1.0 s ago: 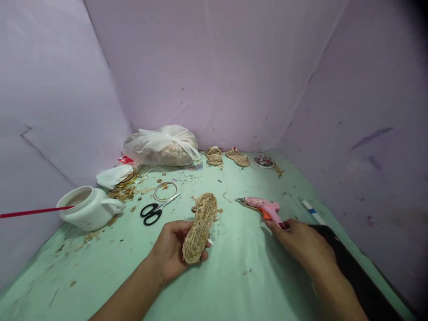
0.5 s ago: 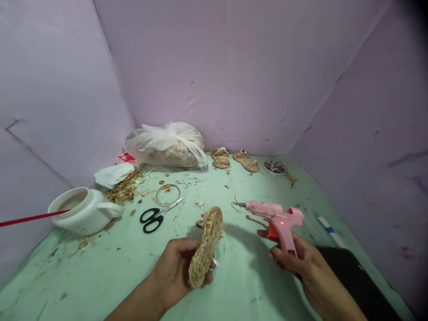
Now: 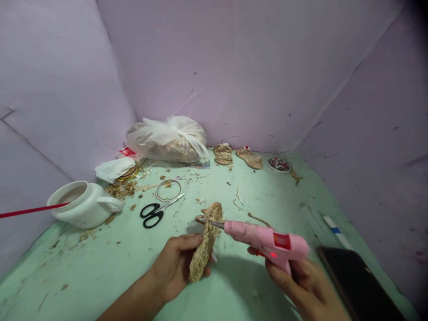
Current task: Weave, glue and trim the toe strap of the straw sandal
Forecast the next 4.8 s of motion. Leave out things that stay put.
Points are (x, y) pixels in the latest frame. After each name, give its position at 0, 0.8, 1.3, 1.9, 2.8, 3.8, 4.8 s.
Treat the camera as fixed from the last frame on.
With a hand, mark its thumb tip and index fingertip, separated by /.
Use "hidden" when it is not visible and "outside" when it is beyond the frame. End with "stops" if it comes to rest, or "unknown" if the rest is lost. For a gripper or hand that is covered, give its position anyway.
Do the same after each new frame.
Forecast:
left hand: (204, 238)/(212, 240) (204, 238)/(211, 240) (204, 239)/(211, 240) (204, 239)/(211, 241) (208, 245)/(213, 241) stops
right hand: (269, 266)/(254, 246) (265, 269)/(253, 251) (265, 265)/(252, 246) (269, 264)/(253, 243) (266, 260)/(255, 245) (270, 261)/(266, 260) (275, 256)/(260, 241)

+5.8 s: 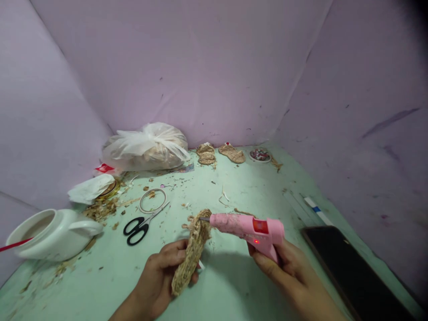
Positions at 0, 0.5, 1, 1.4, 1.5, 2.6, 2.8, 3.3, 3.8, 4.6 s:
woven straw sandal: (193, 252) (178, 230) (181, 234) (181, 234) stops
pink hot glue gun: (253, 230) (260, 224) (252, 237) (243, 239) (240, 240) (237, 245) (235, 249) (224, 259) stops
left hand: (188, 253)/(200, 245) (185, 246)/(177, 232) (179, 248)/(175, 233) (180, 249)/(176, 235) (179, 250)/(176, 236) (180, 250)/(177, 234) (179, 250)/(177, 235) (180, 254)/(179, 238) stops
right hand: (253, 250)/(251, 255) (258, 247)/(248, 234) (257, 256)/(252, 253) (251, 258)/(244, 249) (249, 259)/(243, 251) (246, 263)/(243, 261) (248, 268)/(236, 252) (243, 273)/(226, 252) stops

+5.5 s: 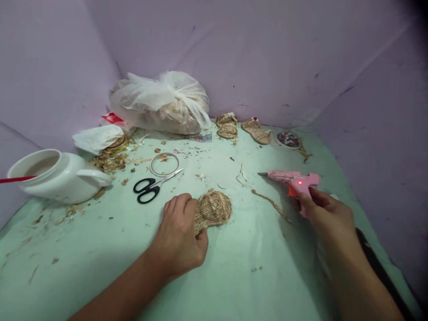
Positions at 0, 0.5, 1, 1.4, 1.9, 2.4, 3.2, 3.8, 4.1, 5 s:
right hand: (297, 192)/(300, 187) (236, 229)/(242, 189) (231, 228)/(238, 192) (232, 231)/(236, 193) (235, 229)/(237, 192) (235, 228)/(236, 192) (235, 222)/(245, 189) (226, 210)/(237, 190) (235, 208)/(242, 190) (224, 219)/(222, 223)

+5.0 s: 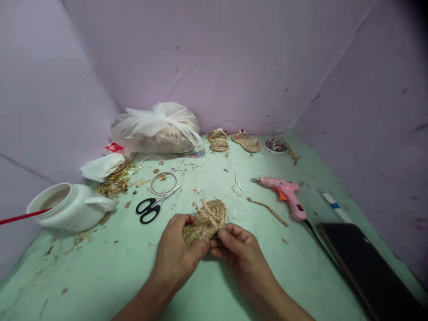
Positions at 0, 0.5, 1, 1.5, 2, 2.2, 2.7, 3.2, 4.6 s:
right hand: (218, 230)/(218, 234) (217, 230)/(218, 234) (218, 235)/(218, 235) (220, 240)/(222, 227) (218, 245)/(212, 223) (217, 244)/(213, 222) (217, 246)/(214, 223) (221, 244)/(222, 221) (235, 217)/(238, 206)

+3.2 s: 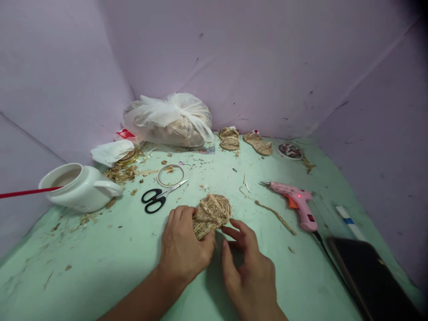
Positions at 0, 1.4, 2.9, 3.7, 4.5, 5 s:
woven straw sandal: (207, 218) (211, 222) (214, 225) (214, 225) (210, 225) (210, 230)
left hand: (205, 227)/(199, 214) (208, 232)/(204, 217) (209, 238)/(206, 222) (210, 237)/(208, 219) (207, 239)/(207, 220) (210, 240)/(209, 220)
right hand: (227, 243)/(230, 221) (244, 219)/(248, 208) (227, 239)/(227, 217) (232, 245)/(226, 218) (225, 237)/(215, 218) (232, 234)/(226, 212)

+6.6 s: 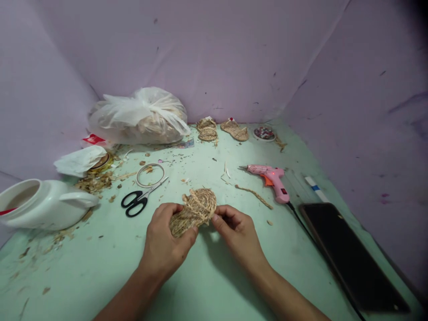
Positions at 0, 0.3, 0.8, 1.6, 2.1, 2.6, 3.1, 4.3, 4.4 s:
woven straw sandal: (191, 213) (190, 213) (190, 213) (193, 215) (192, 215) (186, 211) (188, 211) (198, 222) (198, 222)
left hand: (192, 224)/(184, 212) (190, 223)/(182, 211) (192, 225)/(184, 213) (191, 227)/(184, 215) (191, 226)/(183, 215) (184, 222)/(179, 208) (184, 223)/(180, 208) (192, 234)/(194, 216) (193, 234)/(195, 216)
right hand: (211, 215)/(211, 220) (213, 214)/(213, 212) (203, 222)/(203, 224) (205, 224)/(212, 228) (205, 224)/(209, 226) (200, 227)/(198, 219) (203, 222)/(207, 207) (212, 236)/(208, 196) (212, 235)/(208, 195)

